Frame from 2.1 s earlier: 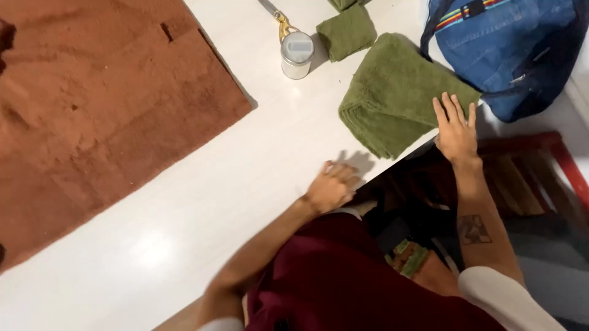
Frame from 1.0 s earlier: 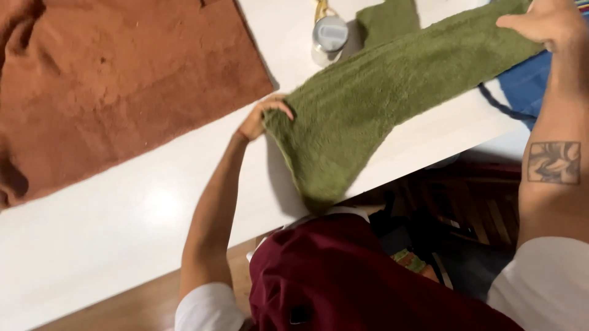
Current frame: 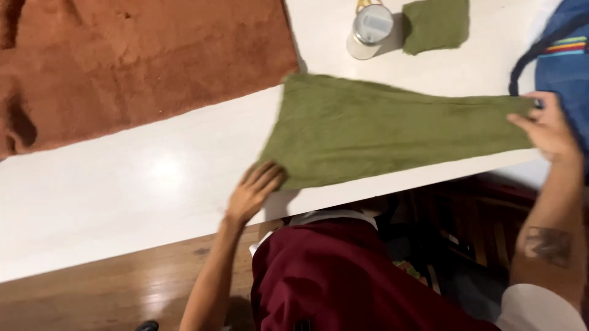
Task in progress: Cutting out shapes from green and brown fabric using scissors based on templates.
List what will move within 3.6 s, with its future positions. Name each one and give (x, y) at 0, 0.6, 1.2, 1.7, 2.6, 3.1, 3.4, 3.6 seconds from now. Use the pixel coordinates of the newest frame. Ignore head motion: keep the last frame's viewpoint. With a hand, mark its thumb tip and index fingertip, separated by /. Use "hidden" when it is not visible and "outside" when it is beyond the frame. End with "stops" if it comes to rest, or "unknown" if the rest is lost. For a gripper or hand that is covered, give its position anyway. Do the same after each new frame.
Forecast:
single tapered green fleece piece: (387, 133) (320, 156) (321, 158) (333, 162) (323, 165) (325, 160) (332, 158) (339, 160)
stack of tapered green fleece pieces: (382, 133) (319, 151) stops
left hand: (272, 185)/(282, 172) (223, 167)/(219, 160) (224, 135)/(220, 131) (221, 128)/(217, 128) (228, 126)/(222, 118) (234, 131)/(232, 121) (234, 134)/(231, 128) (241, 137)/(237, 128)
right hand: (510, 118)/(527, 100) (420, 153)/(454, 137) (417, 151)/(436, 139) (447, 154)/(456, 151) (431, 150)/(451, 134) (421, 149)/(441, 141) (428, 143)/(446, 145) (429, 148)/(447, 142)

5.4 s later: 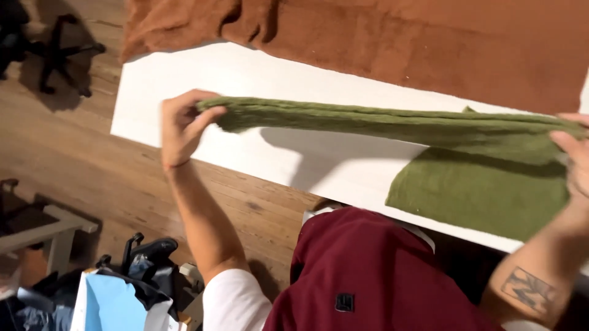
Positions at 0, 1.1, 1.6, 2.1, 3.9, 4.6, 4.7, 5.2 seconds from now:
single tapered green fleece piece: (387, 124) (390, 19) (428, 15) (444, 41) outside (556, 48) (524, 44) (472, 47)
left hand: (222, 111)/(220, 103) outside outside outside (491, 106)/(526, 79) (323, 61)/(322, 55) (320, 52)/(319, 48) (317, 45)/(315, 43)

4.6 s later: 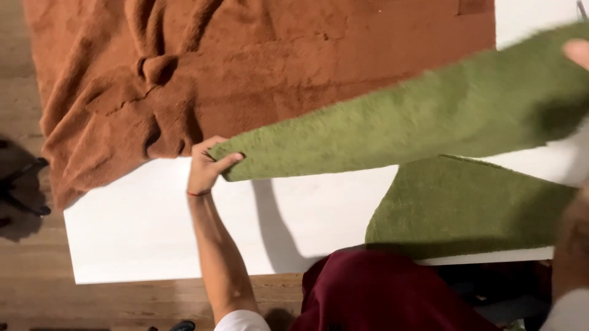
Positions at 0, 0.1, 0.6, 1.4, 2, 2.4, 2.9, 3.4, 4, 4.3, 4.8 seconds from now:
single tapered green fleece piece: (433, 115) (405, 112) (368, 99) (364, 100) (374, 103) (371, 108) (375, 103) (386, 81) (379, 84) stops
left hand: (241, 155)/(238, 149) (235, 145)/(233, 141) (231, 132)/(230, 128) (232, 141)/(231, 138) (233, 142)/(231, 140) (236, 145)/(223, 137) (386, 42)/(378, 30) (394, 9)/(382, 11) (400, 45)/(384, 18) (432, 109)/(426, 77) (341, 123)/(323, 98)
right hand: (547, 48)/(527, 45) (502, 37)/(494, 26) (413, 43)/(422, 29) (463, 124)/(473, 127) (482, 124)/(485, 124) (473, 129)/(479, 126) (463, 126)/(466, 127) (470, 118)/(473, 121) (477, 123)/(487, 117) (460, 112)/(472, 93) (407, 109)/(430, 78)

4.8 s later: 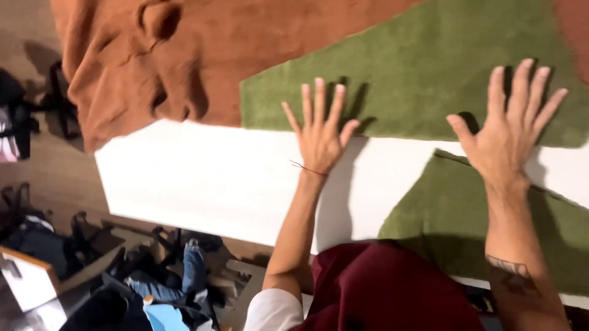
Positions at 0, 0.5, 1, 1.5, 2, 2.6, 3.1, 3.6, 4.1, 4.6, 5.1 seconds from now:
left hand: (359, 119)/(341, 85) (324, 115)/(296, 79) (345, 117)/(321, 72) (421, 128)/(416, 75) (420, 125)/(412, 73) (318, 147)/(302, 133) (245, 215)/(229, 215) (245, 262)/(228, 261) (268, 280)/(263, 279) (259, 273)/(259, 271) (241, 269)/(217, 264)
right hand: (450, 115)/(499, 73) (443, 104)/(497, 62) (427, 98)/(482, 54) (432, 57)/(483, 10) (429, 43)/outside (409, 124)/(419, 119) outside outside (298, 272)/(312, 273) (296, 252)/(303, 253) (282, 232)/(272, 223)

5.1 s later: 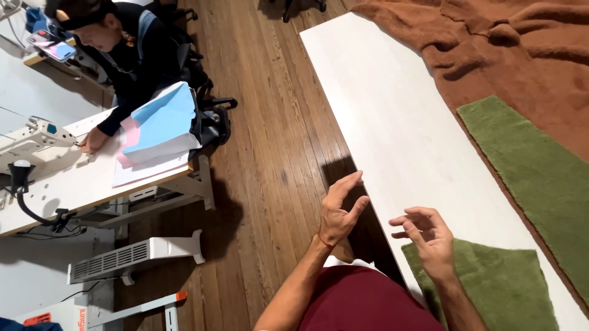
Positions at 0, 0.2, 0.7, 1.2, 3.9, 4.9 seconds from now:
left hand: (368, 198)/(360, 174) (374, 196)/(359, 166) (375, 208)/(358, 156) (380, 209)/(367, 153) (314, 159)/(296, 103) outside
right hand: (407, 223)/(407, 210) (415, 217)/(423, 198) (415, 210)/(448, 181) (424, 209)/(460, 189) (511, 246)/outside outside

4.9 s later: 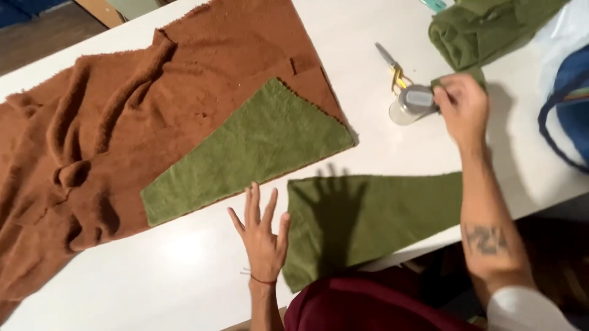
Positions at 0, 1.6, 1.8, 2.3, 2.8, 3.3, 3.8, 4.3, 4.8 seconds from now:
gold-handled scissors: (395, 70) hidden (260, 202) (206, 263) (182, 254) (172, 250) (172, 254) (164, 243) (166, 233)
left hand: (287, 213)/(275, 189) outside outside (157, 257)/(149, 255) (153, 229)/(143, 213) (146, 226)/(142, 218) stops

